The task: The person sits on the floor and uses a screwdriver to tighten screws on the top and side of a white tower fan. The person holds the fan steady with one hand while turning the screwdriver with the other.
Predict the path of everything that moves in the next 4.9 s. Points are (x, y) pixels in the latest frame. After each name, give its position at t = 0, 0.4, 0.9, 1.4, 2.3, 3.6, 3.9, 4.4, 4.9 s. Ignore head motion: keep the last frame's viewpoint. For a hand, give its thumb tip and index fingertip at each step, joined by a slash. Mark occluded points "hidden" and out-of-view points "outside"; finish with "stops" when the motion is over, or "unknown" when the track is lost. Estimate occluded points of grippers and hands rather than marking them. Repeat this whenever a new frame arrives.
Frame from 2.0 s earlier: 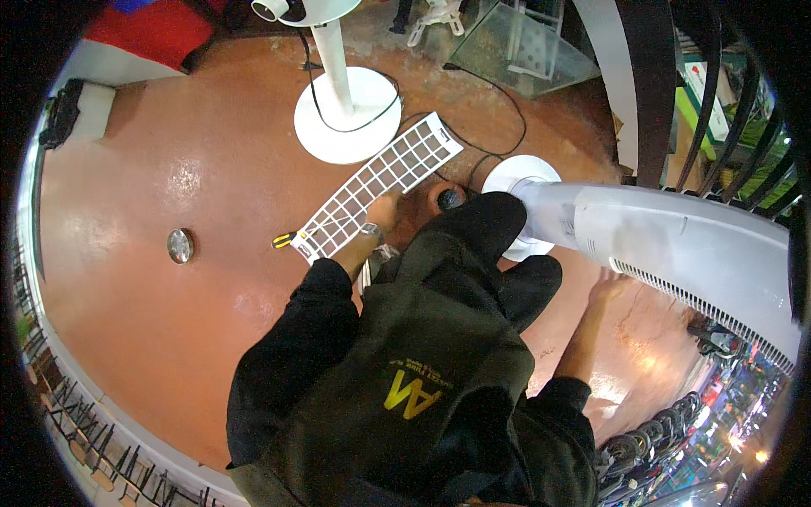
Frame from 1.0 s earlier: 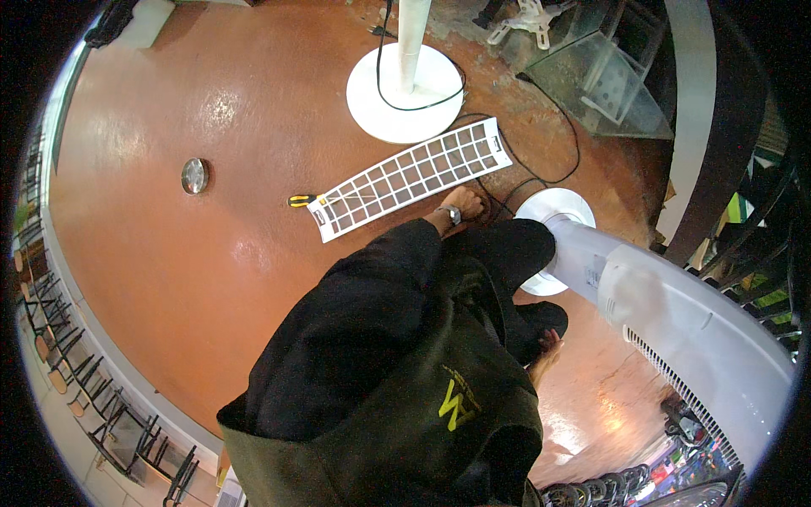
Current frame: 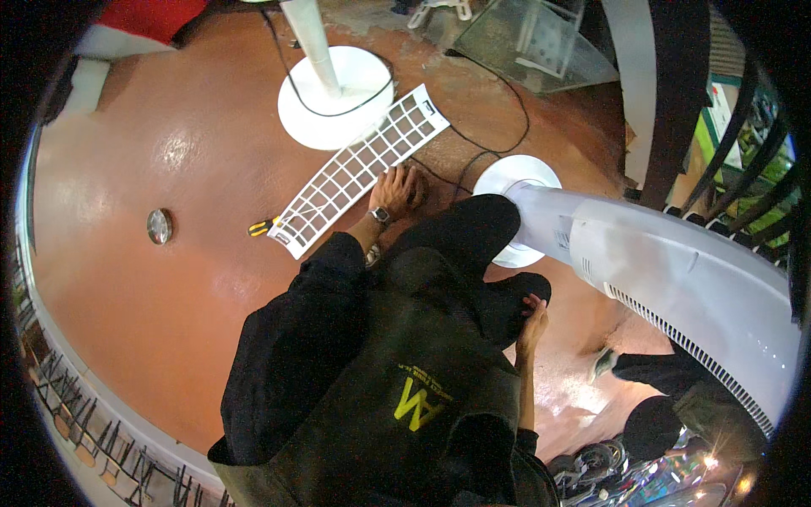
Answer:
small brown clay pot: (411, 188) (432, 188) (417, 203) (397, 200) (437, 199) (513, 194) (516, 198) (487, 191) (425, 211)
left hand: (410, 190)/(410, 166) (427, 213)/(422, 158) (408, 222)/(417, 169) (395, 208)/(385, 168) (420, 202)/(416, 171) (439, 201)/(437, 179) (444, 194)/(448, 175) (415, 194)/(417, 175) (432, 238)/(417, 181)
right hand: (543, 300)/(531, 295) (481, 201)/(479, 190) (425, 172)/(410, 172) (395, 214)/(396, 172) (430, 210)/(438, 172) (535, 188)/(513, 177) (544, 195)/(513, 176) (473, 200)/(496, 171) (441, 196)/(433, 201)

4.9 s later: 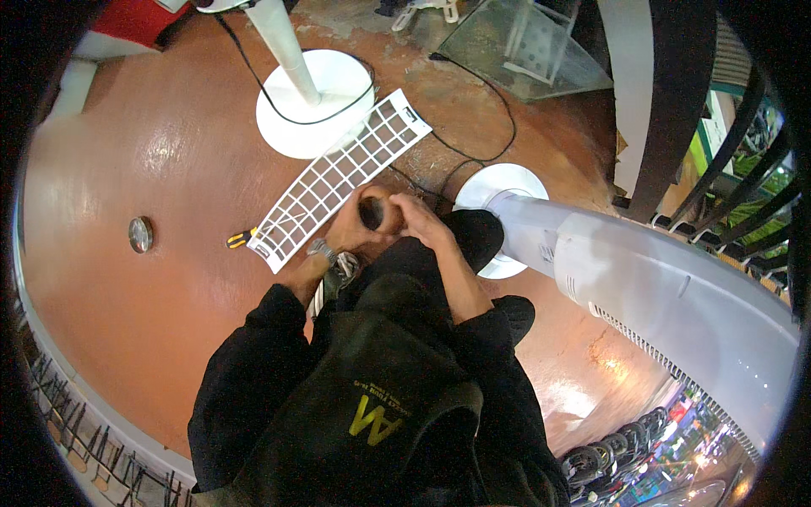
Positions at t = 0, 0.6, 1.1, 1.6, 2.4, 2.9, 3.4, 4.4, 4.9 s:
small brown clay pot: (376, 212) (367, 222) (359, 231) stops
left hand: (386, 241)/(369, 182) (378, 220)/(379, 207) (400, 208)/(395, 209) (402, 215)/(397, 213) (400, 171)/(402, 163) (412, 191)/(412, 186) (336, 226)/(336, 217) (243, 250)/(246, 248) (243, 246)/(240, 241)
right hand: (394, 196)/(387, 202) (486, 257)/(490, 247) (476, 266)/(481, 252) stops

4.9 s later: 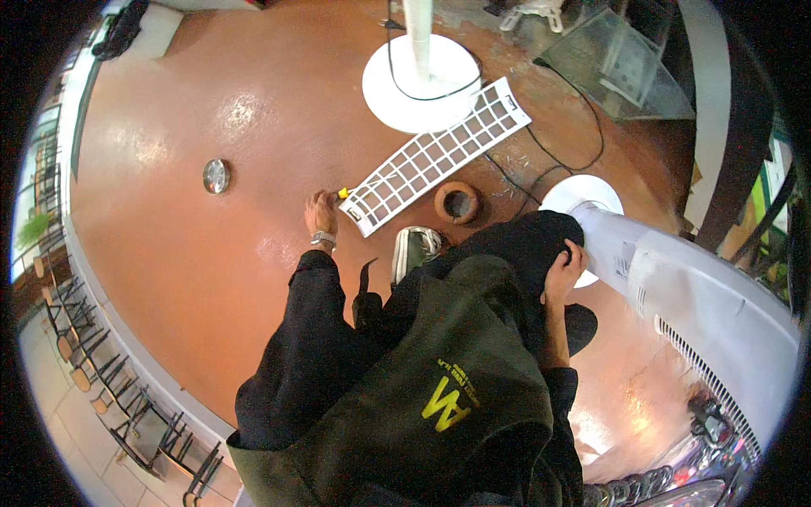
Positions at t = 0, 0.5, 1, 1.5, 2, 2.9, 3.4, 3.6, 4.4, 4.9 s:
yellow and black screwdriver: (342, 194) (336, 191) (434, 190) (615, 399) outside hidden hidden hidden hidden hidden
left hand: (333, 196)/(330, 191) (332, 202)/(333, 197) (405, 218)/(416, 215) (592, 387)/(596, 401) unknown
right hand: (563, 253)/(567, 241) (558, 248)/(564, 239) (532, 269)/(533, 245) (610, 396)/(625, 368) outside unknown

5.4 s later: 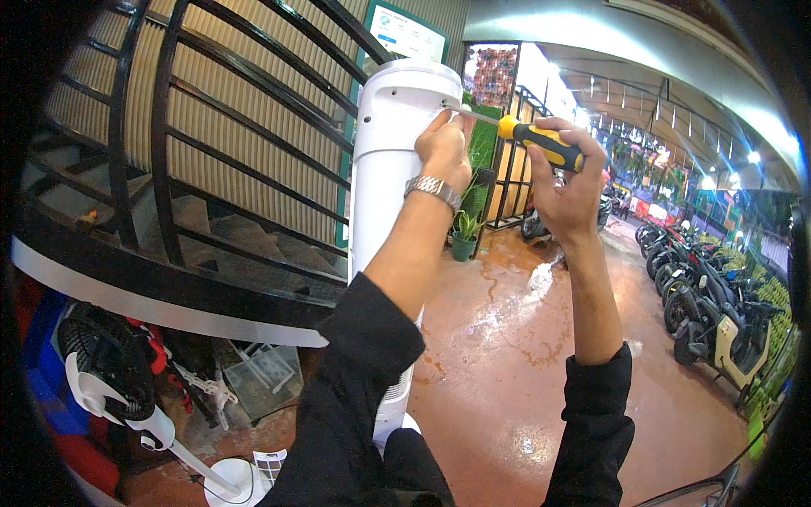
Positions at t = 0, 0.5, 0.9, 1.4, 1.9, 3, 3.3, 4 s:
yellow and black screwdriver: (508, 127) (520, 130) (522, 125) (505, 101) (485, 94) (513, 100) (506, 95) (519, 104)
left hand: (457, 116)/(453, 107) (404, 86)/(400, 76) (422, 100)/(419, 90) (417, 105)/(416, 96) (421, 110)/(423, 98) (415, 119)/(432, 111) (416, 119)/(433, 112) (423, 116)/(436, 111)
right hand: (527, 148)/(558, 125) (538, 153)/(573, 132) (543, 147)/(574, 125) (520, 103)/(540, 74) (509, 79)/(534, 41) (538, 83)/(557, 37) (553, 89)/(557, 38) (567, 95)/(571, 61)

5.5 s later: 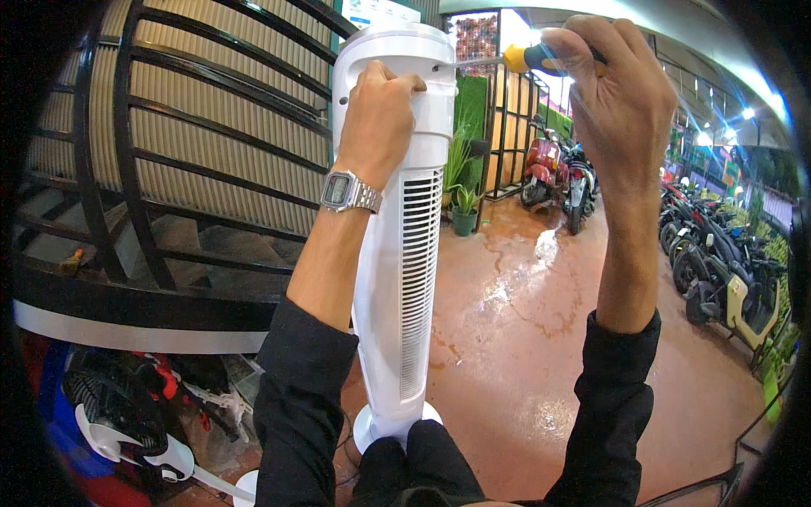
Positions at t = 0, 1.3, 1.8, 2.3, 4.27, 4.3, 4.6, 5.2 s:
yellow and black screwdriver: (514, 58) (512, 58) (496, 50) (484, 48) (559, 112) (552, 108) (549, 97) (510, 70)
small metal screw: hidden hidden hidden hidden hidden hidden (361, 113) (370, 97)
left hand: (398, 98)/(416, 85) (394, 99)/(414, 87) (401, 96)/(419, 85) (398, 96)/(414, 85) (359, 104)/(340, 83) (361, 108)/(337, 84) (371, 123)/(304, 79) (373, 100)/(327, 59)
right hand: (562, 38)/(564, 38) (564, 40)/(572, 1) (548, 25)/outside (524, 22)/outside (668, 113)/(682, 84) (671, 117)/(682, 83) (674, 109)/(690, 76) (641, 93)/(651, 21)

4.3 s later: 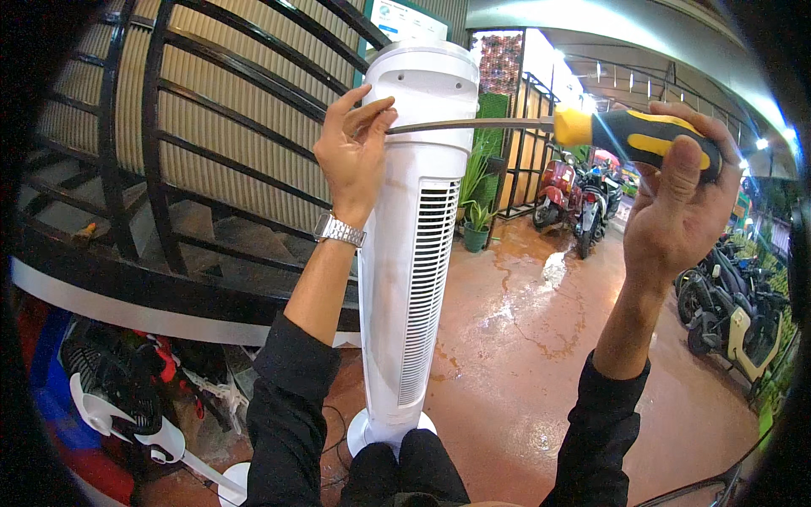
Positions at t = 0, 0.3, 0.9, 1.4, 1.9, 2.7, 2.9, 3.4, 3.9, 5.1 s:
yellow and black screwdriver: (572, 125) (570, 115) (538, 88) (451, 71) (430, 84) (445, 72) (428, 63) (440, 61) (436, 59) (439, 46)
small metal screw: hidden (389, 117) (399, 103) hidden hidden hidden hidden hidden hidden hidden
left hand: (387, 113)/(366, 87) (398, 127)/(338, 78) (401, 106)/(360, 62) (407, 82)/(381, 45) (399, 81)/(371, 48) (398, 84)/(386, 49) (392, 83)/(381, 47) (402, 85)/(388, 45) (396, 84)/(385, 46) (395, 83)/(384, 45)
right hand: (680, 139)/(692, 107) (683, 131)/(700, 101) (654, 115)/(666, 50) (489, 91)/(509, 39) (450, 122)/(457, 72) (460, 101)/(480, 58) (440, 89)/(455, 31) (462, 61)/(466, 11) (480, 64)/outside (454, 44)/outside

